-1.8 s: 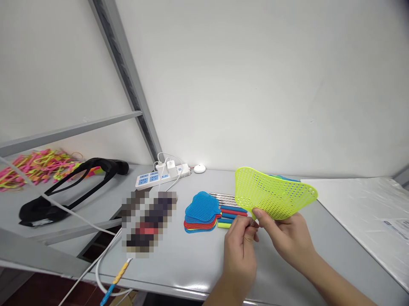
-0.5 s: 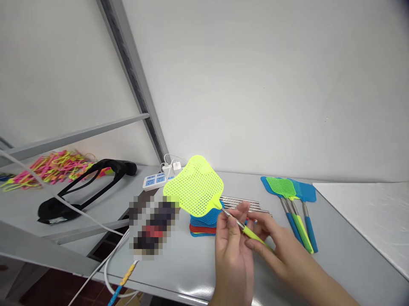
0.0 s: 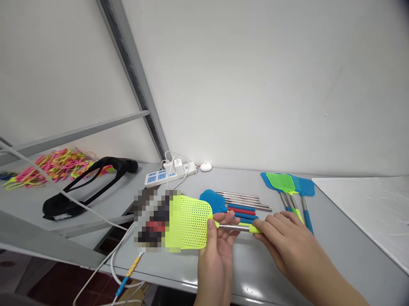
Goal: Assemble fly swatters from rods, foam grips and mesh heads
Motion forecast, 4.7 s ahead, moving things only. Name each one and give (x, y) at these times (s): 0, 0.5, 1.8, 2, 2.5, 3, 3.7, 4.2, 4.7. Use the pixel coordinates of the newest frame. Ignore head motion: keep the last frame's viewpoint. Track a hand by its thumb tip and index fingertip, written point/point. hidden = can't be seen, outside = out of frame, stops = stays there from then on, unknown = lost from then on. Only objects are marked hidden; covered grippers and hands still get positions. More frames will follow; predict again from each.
lime-green fly swatter: (199, 223) (205, 238) (167, 196) (138, 198) (136, 197) (114, 186) (116, 181) (106, 161) (105, 168)
left hand: (210, 218)/(221, 216) (220, 236)/(233, 229) (204, 197)/(215, 201) (175, 196)/(188, 201) (183, 200)/(193, 197) (195, 200)/(204, 205) (186, 195)/(197, 194) (199, 189)/(210, 194) (189, 189)/(199, 192)
right hand: (261, 232)/(254, 233) (247, 250)/(249, 247) (270, 210)/(280, 222) (306, 226)/(315, 233) (313, 229)/(313, 225) (270, 225)/(275, 231) (308, 229)/(309, 232) (295, 227)/(302, 234) (303, 226)/(310, 233)

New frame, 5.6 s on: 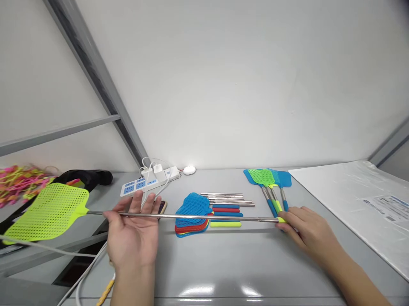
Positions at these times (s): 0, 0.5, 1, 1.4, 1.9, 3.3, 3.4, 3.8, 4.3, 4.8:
lime-green fly swatter: (56, 212) (125, 205) (166, 210) (189, 211) (259, 177) (270, 180) stops
telescopic metal rod: (222, 194) (222, 194) (222, 194) (222, 194) (222, 194) (222, 194) (222, 194) (222, 194) (220, 193) (225, 181)
left hand: (106, 212)/(130, 199) (167, 207)/(187, 196) (159, 213)/(169, 198) (183, 211)/(202, 199) (221, 205)/(214, 193) unknown
right hand: (281, 222)/(281, 221) (290, 226)/(292, 228) (263, 232)/(273, 236) (228, 231)/(242, 254) (274, 208)/(267, 199) (294, 211)/(285, 208) (296, 212)/(290, 209) (251, 206)/(244, 207) (216, 192)/(219, 194) (224, 185)/(222, 185)

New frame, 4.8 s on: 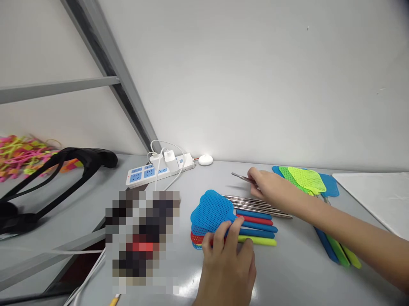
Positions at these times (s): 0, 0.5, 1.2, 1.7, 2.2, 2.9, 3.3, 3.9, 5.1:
telescopic metal rod: (256, 181) (251, 226) (322, 232) (325, 245) (345, 224) (335, 227) (332, 247) (304, 278) (288, 264)
blue foam grip: (258, 233) (247, 233) (295, 241) (270, 257) (270, 255) (273, 261) (272, 265) (267, 268) (266, 263)
left hand: (250, 252)/(252, 246) (263, 275)/(263, 278) (265, 277)/(269, 252) (266, 273)/(269, 270) (266, 271)/(265, 278) (265, 275)/(264, 275) (269, 277)/(270, 278) (271, 279)/(272, 267) (265, 270)/(266, 266)
right hand: (255, 186)/(250, 186) (253, 235)/(254, 234) (297, 236)/(290, 235) (301, 228)/(289, 243) (347, 196)/(328, 229) (327, 198)/(319, 230) (295, 245)/(288, 254) (278, 251)/(274, 269) (276, 250)/(286, 278)

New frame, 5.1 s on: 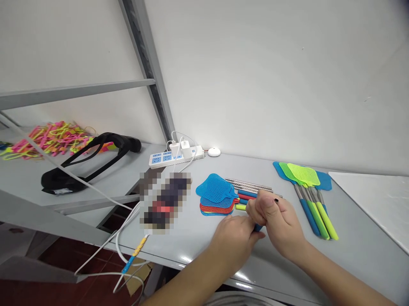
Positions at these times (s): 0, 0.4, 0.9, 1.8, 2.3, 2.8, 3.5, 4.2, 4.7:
telescopic metal rod: (270, 210) (270, 213) (264, 218) (235, 198) (234, 199) (260, 202) (265, 210) (268, 214) (268, 215)
blue foam grip: (258, 228) (258, 230) (249, 227) (228, 223) (227, 222) (245, 220) (249, 223) (254, 223) (253, 224)
blue mesh swatter head: (215, 187) (215, 187) (215, 187) (207, 187) (209, 178) (297, 163) (320, 180) (317, 183) (321, 188)
left hand: (257, 232)/(258, 231) (258, 231)/(259, 231) (259, 235)/(265, 231) (233, 222)/(237, 220) (231, 220)/(236, 217) (249, 223)/(253, 221) (256, 227)/(258, 227) (257, 227)/(262, 216) (257, 226)/(260, 224)
right hand: (261, 196)/(267, 219) (261, 199)/(267, 221) (254, 211)/(259, 231) (204, 197)/(208, 173) (206, 183)/(210, 164) (302, 171)/(300, 182) (318, 184)/(316, 199) (295, 190)/(303, 214) (282, 197)/(286, 220)

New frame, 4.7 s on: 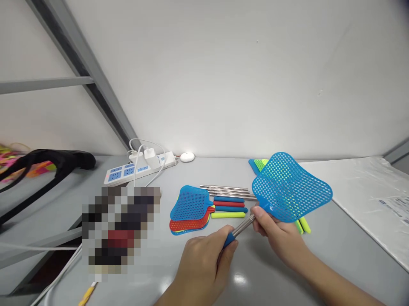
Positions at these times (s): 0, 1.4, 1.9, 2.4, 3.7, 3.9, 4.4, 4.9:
telescopic metal rod: (242, 227) (275, 226) (266, 279) (254, 278) (321, 302) outside (344, 297) (310, 291)
blue foam grip: (228, 241) (86, 258) outside outside outside outside outside outside
blue mesh swatter head: (289, 188) hidden outside outside hidden hidden hidden hidden
left hand: (231, 243)/(236, 237) (214, 281)/(224, 288) (199, 282)/(220, 289) (198, 275)/(217, 281) (207, 286)/outside outside (222, 278)/outside (85, 279)/outside
right hand: (254, 205)/(260, 229) (378, 199)/(381, 247) (327, 245)/(332, 287) (293, 260)/(268, 263) (341, 291)/(341, 299) (375, 285)/(363, 287) (285, 290)/(271, 293) (397, 263)/(372, 265)

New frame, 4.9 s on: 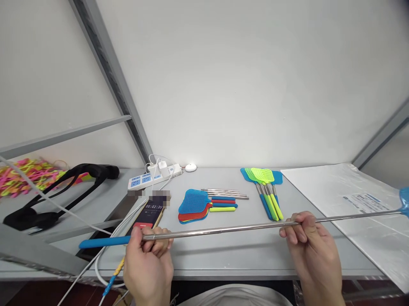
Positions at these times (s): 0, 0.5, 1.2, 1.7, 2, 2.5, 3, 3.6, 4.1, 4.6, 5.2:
telescopic metal rod: (256, 226) (266, 223) (271, 223) (264, 223) (265, 221) (261, 227) (284, 230) (272, 225) (256, 223) (254, 231) (230, 227)
blue foam grip: (107, 242) (135, 238) (138, 237) (131, 239) (139, 241) (131, 261) (178, 268) (165, 241) (148, 238) (178, 250) (155, 239)
blue mesh swatter head: (405, 201) (407, 205) outside (396, 202) (390, 197) (358, 196) (380, 192) (380, 207) (367, 207) (332, 209) (316, 213)
left hand: (141, 223)/(145, 252) (164, 224)/(177, 244) (184, 222)/(194, 244) (167, 223)/(169, 248) (170, 224)/(176, 248) (179, 234)/(188, 260) (218, 238)/(224, 266) (172, 225)/(181, 250) (154, 224)/(160, 247) (183, 229)/(193, 252) (163, 223)/(172, 246)
right hand: (306, 214)/(297, 219) (310, 210)/(301, 217) (277, 216)/(264, 221) (277, 214)/(264, 221) (284, 212)/(273, 219) (285, 213)/(278, 224) (265, 230)/(253, 246) (266, 221)/(258, 224) (310, 211)/(295, 211) (272, 221)/(257, 223) (319, 214)/(304, 204)

